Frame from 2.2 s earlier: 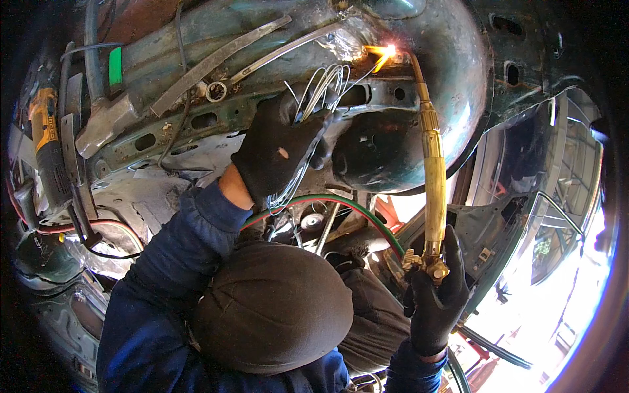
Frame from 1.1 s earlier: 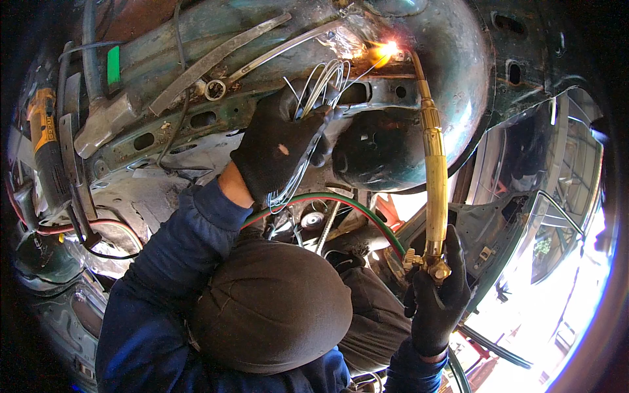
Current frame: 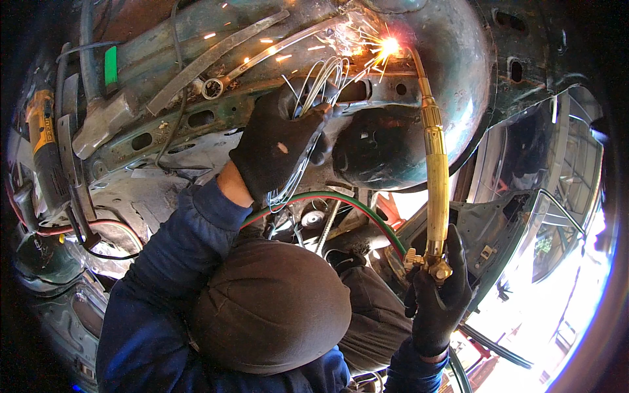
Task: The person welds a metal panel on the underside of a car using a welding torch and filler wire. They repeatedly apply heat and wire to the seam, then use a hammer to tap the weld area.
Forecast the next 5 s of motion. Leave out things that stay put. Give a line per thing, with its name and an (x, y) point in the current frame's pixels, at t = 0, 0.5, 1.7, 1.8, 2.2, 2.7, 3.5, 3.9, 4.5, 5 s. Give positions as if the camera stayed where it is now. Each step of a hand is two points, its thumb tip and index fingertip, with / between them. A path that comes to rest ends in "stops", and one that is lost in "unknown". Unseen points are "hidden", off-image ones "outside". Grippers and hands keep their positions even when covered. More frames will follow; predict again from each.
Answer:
brass welding torch: (436, 177) (436, 177) (436, 178) (435, 178) (436, 177) (436, 178) (434, 178) (411, 179) (419, 205) (368, 258)
coil of filler wire: (313, 109) (312, 109) (313, 109) (312, 109) (313, 109) (314, 110) (313, 109) (283, 115) (41, 111) (349, 264)
green and red gas hose: (339, 196) (338, 197) (338, 196) (338, 196) (338, 196) (338, 196) (338, 195) (330, 191) (355, 228) (388, 301)
left hand: (332, 106)/(333, 101) (332, 108)/(333, 100) (333, 106)/(332, 98) (332, 106)/(332, 102) (331, 107)/(330, 98) (331, 106)/(334, 98) (333, 109)/(331, 105) (301, 114)/(300, 100) (44, 110)/(109, 10) (353, 284)/(359, 250)
right hand: (416, 274)/(446, 232) (421, 273)/(451, 227) (423, 270)/(453, 226) (419, 272)/(445, 232) (421, 270)/(446, 232) (419, 273)/(445, 232) (415, 268)/(447, 229) (402, 274)/(433, 232) (387, 292)/(424, 257) (327, 314)/(376, 290)

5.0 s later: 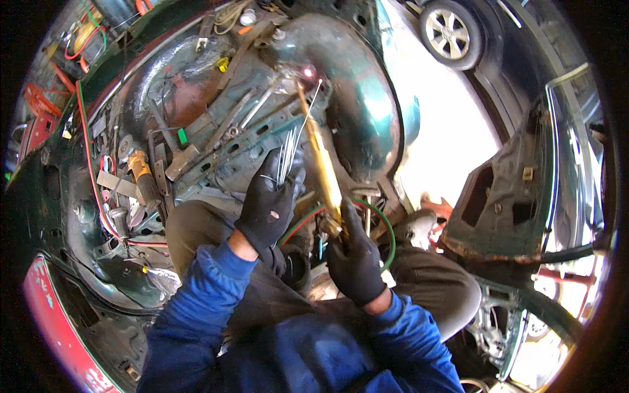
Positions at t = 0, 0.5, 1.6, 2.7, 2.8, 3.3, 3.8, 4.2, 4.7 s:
brass welding torch: (322, 167) (297, 184) (282, 145) (292, 141) (291, 140) (271, 137) (235, 129) stops
coil of filler wire: (289, 155) (287, 163) (275, 139) (287, 134) (286, 133) (257, 133) (208, 124) stops
small cross-peen hammer: (368, 204) (368, 204) (374, 215) (410, 148) (405, 137) (333, 120) (308, 91) (305, 92) (307, 88)
green and red gas hose: (378, 213) (386, 230) (346, 190) (343, 192) (342, 191) (336, 183) (336, 166) (328, 167) (326, 166)
left hand: (299, 169)/(298, 151) (306, 176)/(297, 147) (287, 152)/(285, 134) (298, 149)/(294, 125) (297, 148)/(293, 122) (274, 144)/(269, 125) (234, 131)/(219, 114) stops
right hand: (329, 239)/(349, 196) (297, 254)/(321, 210) (369, 233)/(376, 241) (411, 192)/(417, 190) (410, 181)/(415, 177) (354, 151)/(353, 124) (348, 113)/(329, 90) (344, 113)/(328, 91) (348, 113)/(331, 86)

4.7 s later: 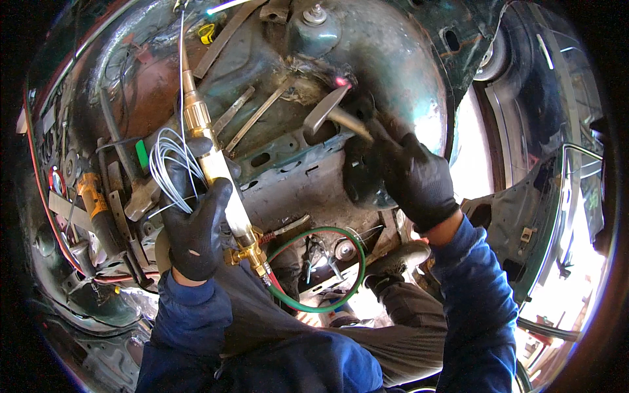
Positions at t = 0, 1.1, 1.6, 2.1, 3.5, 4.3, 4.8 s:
brass welding torch: (218, 175) (297, 189) (268, 193) (293, 190) (281, 190) (251, 200) (275, 189)
coil of filler wire: (174, 169) (284, 167) (245, 179) (281, 167) (266, 170) (225, 192) (262, 166)
small cross-peen hammer: (337, 115) (353, 158) (332, 124) (350, 145) (343, 115) (334, 104) (339, 121)
green and red gas hose: (362, 267) (369, 282) (369, 281) (365, 283) (361, 282) (352, 285) (356, 285)
left hand: (220, 186)/(196, 146) (302, 200)/(302, 158) (274, 212)/(259, 158) (298, 202)/(296, 150) (286, 201)/(282, 152) (250, 231)/(248, 182) (280, 199)/(282, 155)
right hand: (384, 162)/(373, 121) (394, 202)/(389, 167) (374, 166)/(366, 126) (394, 186)/(386, 154) (395, 156)/(379, 121) (385, 146)/(370, 110) (388, 164)/(376, 128)

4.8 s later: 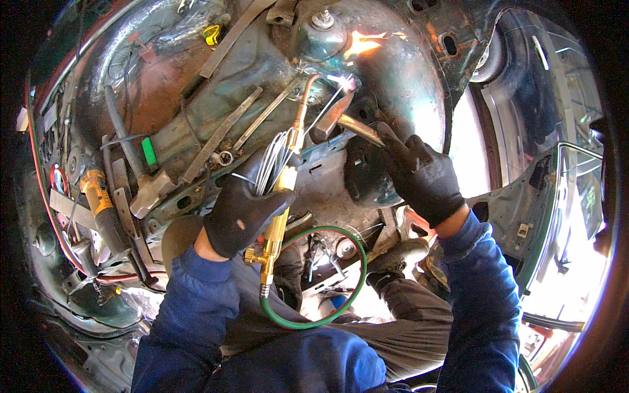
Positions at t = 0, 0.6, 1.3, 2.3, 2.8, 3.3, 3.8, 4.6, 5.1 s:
brass welding torch: (285, 184) (284, 188) (268, 201) (269, 193) (274, 264) (223, 355) (175, 337) (144, 310) (132, 290)
coil of filler wire: (273, 162) (272, 167) (251, 190) (251, 170) (252, 212) (153, 367) (73, 324) (73, 303) (74, 284)
small cross-peen hammer: (345, 120) (348, 116) (338, 111) (352, 187) (398, 244) (373, 254) (359, 267) stops
red-handled wire brush: (297, 221) (297, 221) (297, 221) (297, 221) (297, 221) (297, 221) (297, 221) (237, 224) (300, 220)
green and red gas hose: (364, 275) (365, 273) (360, 278) (380, 293) (382, 327) (366, 354) (363, 348) (348, 342) (366, 325)
left hand: (291, 193)/(292, 152) (292, 199)/(283, 148) (282, 221)/(264, 163) (277, 206)/(273, 168) (281, 249)/(278, 205) (225, 365)/(185, 312) (147, 333)/(110, 257) (116, 298)/(122, 266) (120, 297)/(139, 263)
right hand: (390, 161)/(380, 127) (394, 151)/(383, 119) (382, 149)/(370, 116) (363, 204)/(367, 176) (388, 254)/(396, 242) (366, 239)/(370, 230) (353, 227)/(354, 226) (245, 198)/(245, 189) (220, 219)/(218, 207)

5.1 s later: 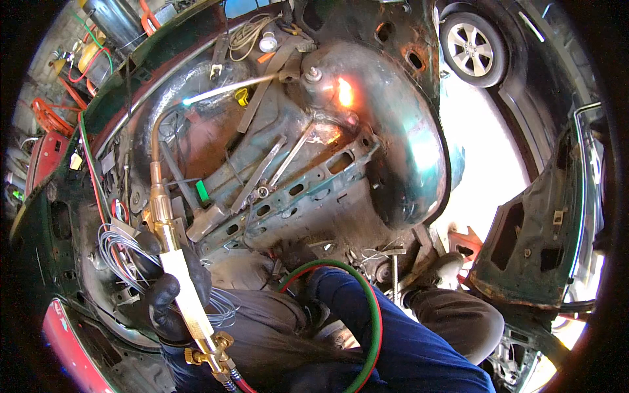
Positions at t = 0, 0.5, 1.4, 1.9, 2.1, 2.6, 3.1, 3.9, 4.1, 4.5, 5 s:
brass welding torch: (179, 273) (206, 281) (220, 280) (224, 259) (215, 260) (204, 268) (219, 264) (273, 297) (344, 294) (421, 298) (479, 281)
coil of filler wire: (133, 260) (154, 253) (171, 246) (179, 235) (173, 238) (155, 239) (171, 224) (221, 240) (303, 236) (430, 256) (316, 300)
red-handled wire brush: (338, 242) (396, 227) (357, 104) (401, 81) (360, 115) (352, 109) (373, 122) (412, 257) (407, 255) (397, 251) (386, 246)
green and red gas hose: (376, 319) (381, 350) (354, 377) (341, 357) (332, 341) (336, 333) (324, 344) (362, 377) (407, 381) (425, 388) (393, 340)
left hand: (168, 273)/(188, 257) (194, 283)/(185, 233) (214, 281)/(190, 227) (221, 265)/(203, 216) (211, 265)/(190, 217) (198, 270)/(172, 223) (208, 256)/(185, 206) (263, 271)/(246, 224) (344, 271)/(331, 235) (436, 282)/(425, 248) (352, 287)/(372, 199)
right hand: (264, 250)/(262, 241) (383, 234)/(390, 225) (377, 145)/(378, 122) (420, 83)/(413, 79) (368, 119)/(366, 116) (366, 113)/(369, 108) (364, 94)/(368, 91) (407, 262)/(415, 235) (427, 337)/(399, 293) (417, 385)/(429, 310) (457, 350)/(461, 312)

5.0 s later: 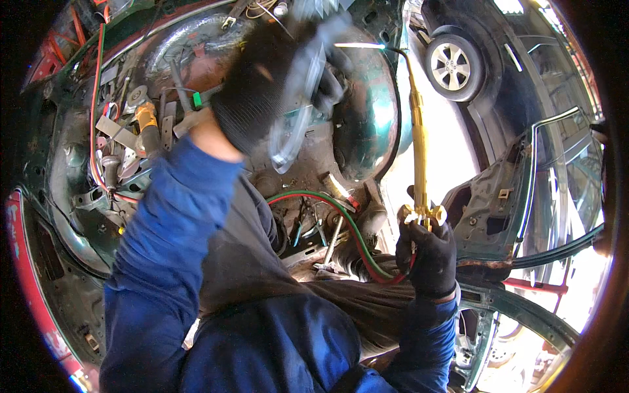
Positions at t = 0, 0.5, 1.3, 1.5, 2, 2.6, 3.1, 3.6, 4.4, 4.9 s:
brass welding torch: (421, 157) (426, 146) (401, 123) (390, 131) (389, 133) (385, 125) stops
coil of filler wire: (303, 93) (251, 74) (283, 124) (279, 122) (294, 117) (299, 105) (301, 101) stops
green and red gas hose: (349, 218) (347, 198) (340, 163) (336, 161) (344, 168) (340, 157) stops
left hand: (336, 34)/(343, 40) (258, 78)/(263, 85) (288, 126)/(290, 116) (287, 124)/(286, 114) (299, 122)/(299, 113) (305, 110)/(305, 102) (308, 107)/(310, 99) stops
right hand: (412, 227)/(410, 198) (417, 226)/(432, 183) (405, 181)/(420, 165) (388, 182)/(415, 161) (391, 192)/(411, 164) (385, 185)/(400, 152) (386, 185)/(397, 155) (389, 188)/(401, 159) stops

